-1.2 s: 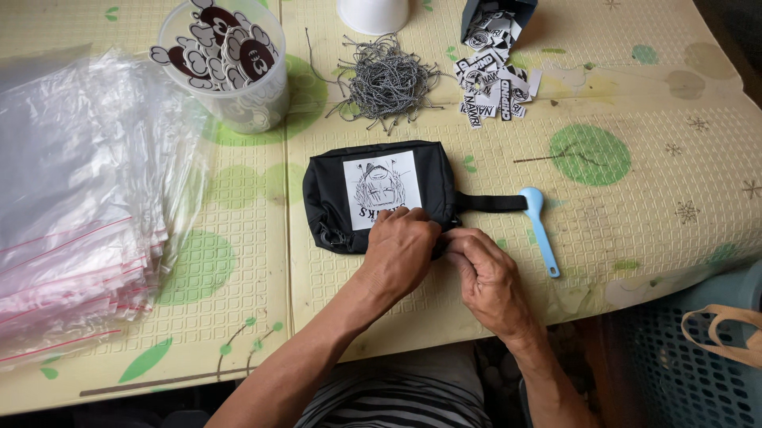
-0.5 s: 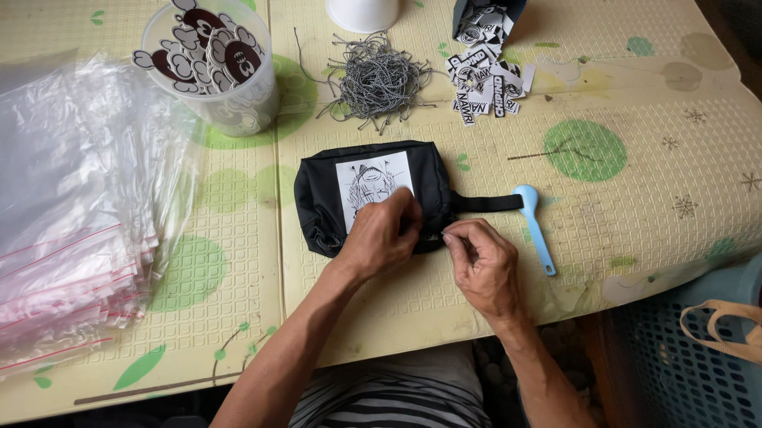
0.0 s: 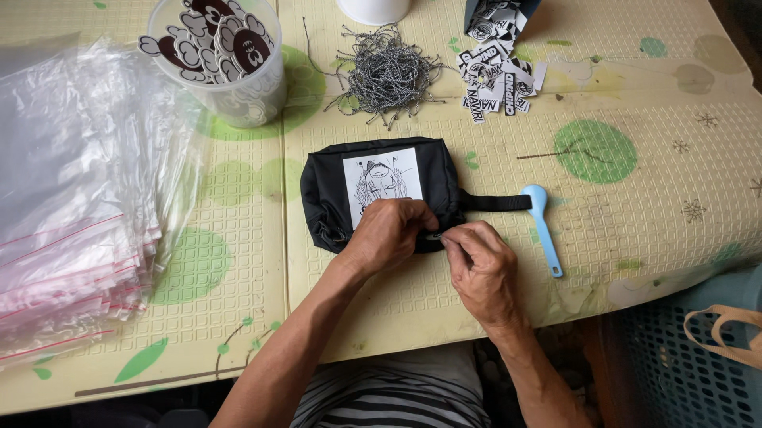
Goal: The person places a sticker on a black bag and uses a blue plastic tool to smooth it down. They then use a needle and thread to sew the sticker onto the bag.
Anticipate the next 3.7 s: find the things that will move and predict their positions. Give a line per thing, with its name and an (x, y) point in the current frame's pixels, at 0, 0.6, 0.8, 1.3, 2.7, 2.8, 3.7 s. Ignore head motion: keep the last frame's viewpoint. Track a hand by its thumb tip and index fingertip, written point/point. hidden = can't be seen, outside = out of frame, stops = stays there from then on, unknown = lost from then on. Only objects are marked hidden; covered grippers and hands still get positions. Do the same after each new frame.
left hand: (418, 223)/(430, 229) (424, 233)/(432, 233) (423, 231)/(432, 233) (429, 229)/(425, 227) (428, 233)/(429, 229) (427, 233)/(429, 229) (426, 239)/(431, 231)

